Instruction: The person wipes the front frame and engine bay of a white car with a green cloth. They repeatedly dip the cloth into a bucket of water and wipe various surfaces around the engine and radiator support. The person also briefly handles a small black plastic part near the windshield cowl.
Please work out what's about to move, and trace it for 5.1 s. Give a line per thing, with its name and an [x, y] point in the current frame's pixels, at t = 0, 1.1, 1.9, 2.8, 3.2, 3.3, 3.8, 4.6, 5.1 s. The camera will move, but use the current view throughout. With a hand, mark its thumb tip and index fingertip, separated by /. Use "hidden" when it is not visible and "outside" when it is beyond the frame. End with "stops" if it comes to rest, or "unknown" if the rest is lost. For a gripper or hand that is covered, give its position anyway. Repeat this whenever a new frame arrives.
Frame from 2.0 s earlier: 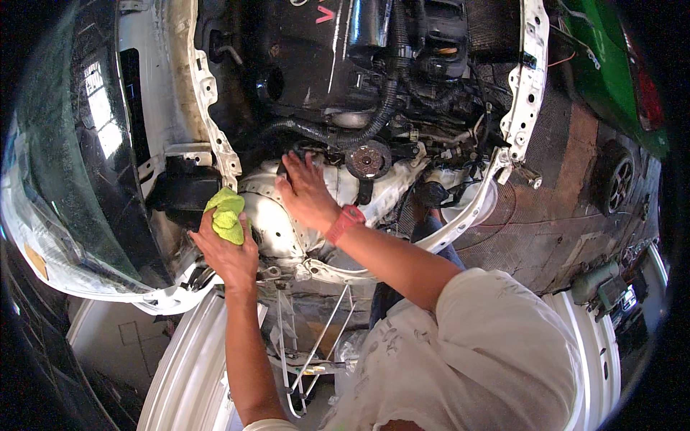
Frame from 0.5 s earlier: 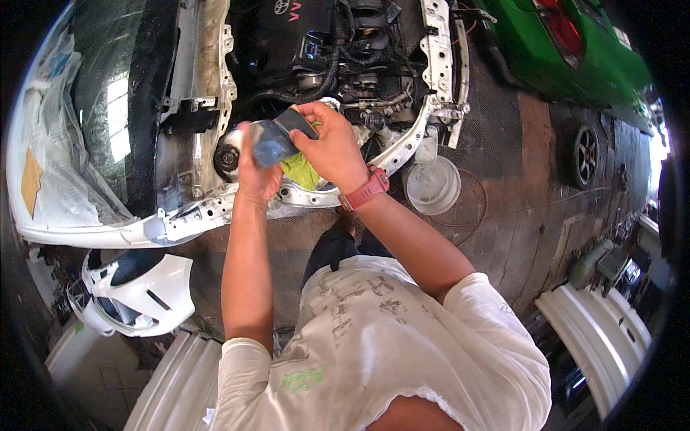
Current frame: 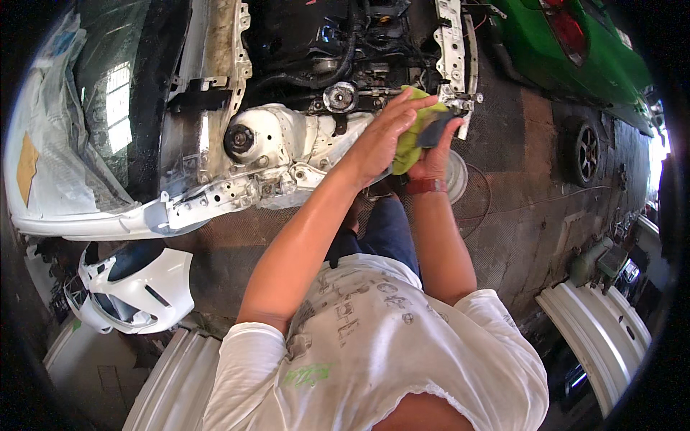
green cloth: [413, 131] [291, 135] [456, 36] stops
dark gray sandpaper piece: [434, 129] hidden hidden [298, 122] [306, 124] [309, 123] [312, 125] [297, 118] [288, 115]
left hand: [409, 111]/[418, 91] [317, 120]/[313, 101] [300, 116]/[300, 104] [316, 139]/[310, 126] [321, 136]/[320, 128] [323, 135]/[322, 127] [320, 139]/[320, 133] [299, 134]/[295, 137] [286, 127]/[292, 121]
right hand: [459, 117]/[418, 98] [299, 98]/[295, 101] [436, 35]/[469, 33] stops

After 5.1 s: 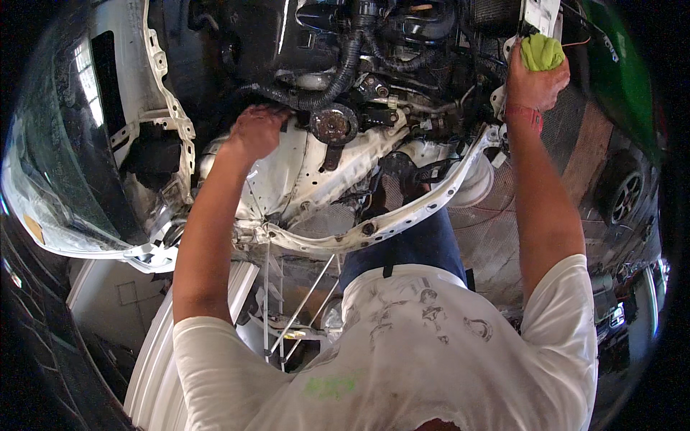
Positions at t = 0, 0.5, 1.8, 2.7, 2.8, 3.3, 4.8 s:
green cloth: [541, 53] [541, 54] [543, 57] [544, 56] [544, 56] [546, 55] [549, 65]
dark gray sandpaper piece: [278, 111] hidden hidden [293, 135] [292, 134] hidden [316, 111]
left hand: [274, 132]/[285, 116] [283, 138]/[280, 132] [286, 119]/[284, 115] [286, 141]/[285, 135] [285, 141]/[284, 134] [319, 157]/[322, 138] [322, 137]/[317, 127]
right hand: [511, 38]/[563, 55] [511, 39]/[563, 54] [516, 42]/[562, 55] [515, 42]/[561, 55] [515, 41]/[561, 55] [517, 40]/[565, 56] [536, 52]/[564, 56]

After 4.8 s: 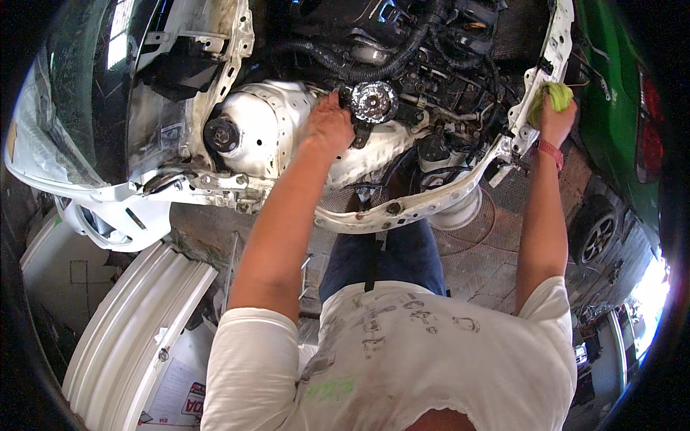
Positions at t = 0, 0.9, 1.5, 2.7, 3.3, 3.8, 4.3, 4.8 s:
green cloth: [553, 99] [549, 93] [549, 94] [549, 96] [545, 97] [548, 97] [549, 94] [535, 95]
dark gray sandpaper piece: [343, 98] hidden hidden hidden hidden hidden [380, 130] [336, 112]
left hand: [343, 123]/[337, 115] [341, 162]/[353, 134] [402, 155]/[384, 126] [393, 155]/[393, 131] [391, 166]/[395, 145] [399, 149]/[418, 132] [382, 162]/[384, 136] [332, 143]/[338, 117]
right hand: [545, 86]/[566, 94] [534, 85]/[561, 96] [534, 87]/[561, 98] [534, 88]/[561, 98] [529, 88]/[558, 100] [532, 90]/[562, 101] [530, 81]/[561, 96] [521, 87]/[536, 80]

